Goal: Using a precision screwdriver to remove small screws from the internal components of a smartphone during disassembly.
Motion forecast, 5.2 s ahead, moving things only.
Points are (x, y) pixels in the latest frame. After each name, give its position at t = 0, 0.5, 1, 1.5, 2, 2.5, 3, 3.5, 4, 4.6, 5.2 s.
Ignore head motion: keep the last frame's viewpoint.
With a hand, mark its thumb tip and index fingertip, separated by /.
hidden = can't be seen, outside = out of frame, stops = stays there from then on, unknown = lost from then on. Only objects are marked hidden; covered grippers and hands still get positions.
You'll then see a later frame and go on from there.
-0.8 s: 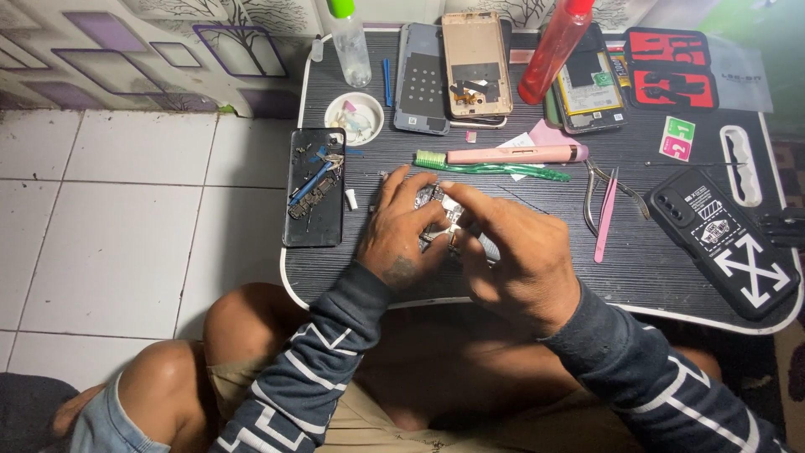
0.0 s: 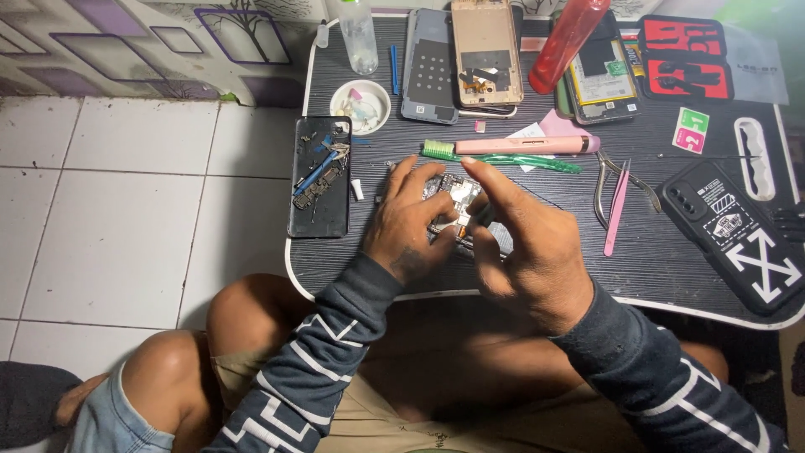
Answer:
right hand: (486, 225)/(474, 166) (492, 216)/(479, 157) (479, 217)/(493, 161) (483, 216)/(474, 192) (492, 222)/(468, 197) (484, 213)/(474, 171) (493, 224)/(461, 178) (492, 219)/(472, 184) (485, 216)/(477, 162) (489, 214)/(476, 173) (496, 215)/(486, 177)

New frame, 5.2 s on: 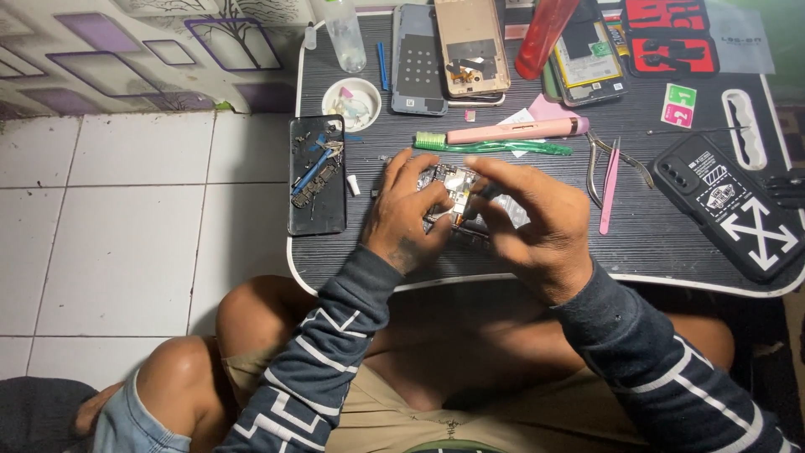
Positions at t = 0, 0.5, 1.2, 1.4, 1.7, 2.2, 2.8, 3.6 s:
blue precision screwdriver: (484, 190) (480, 197) (504, 183) (519, 177) (553, 162) (562, 131) (549, 119) (547, 122)
left hand: (453, 215)/(441, 209) (450, 217)/(442, 208) (446, 216)/(443, 209) (447, 215)/(443, 208) (438, 209)/(442, 201) (429, 193)/(436, 175) (459, 212)/(443, 145) (456, 220)/(444, 137)
right hand: (486, 200)/(473, 163) (467, 206)/(467, 168) (499, 186)/(514, 128) (508, 174)/(537, 112) (566, 158)/(617, 97) (572, 119)/(623, 60) (559, 99)/(589, 46) (558, 108)/(586, 55)

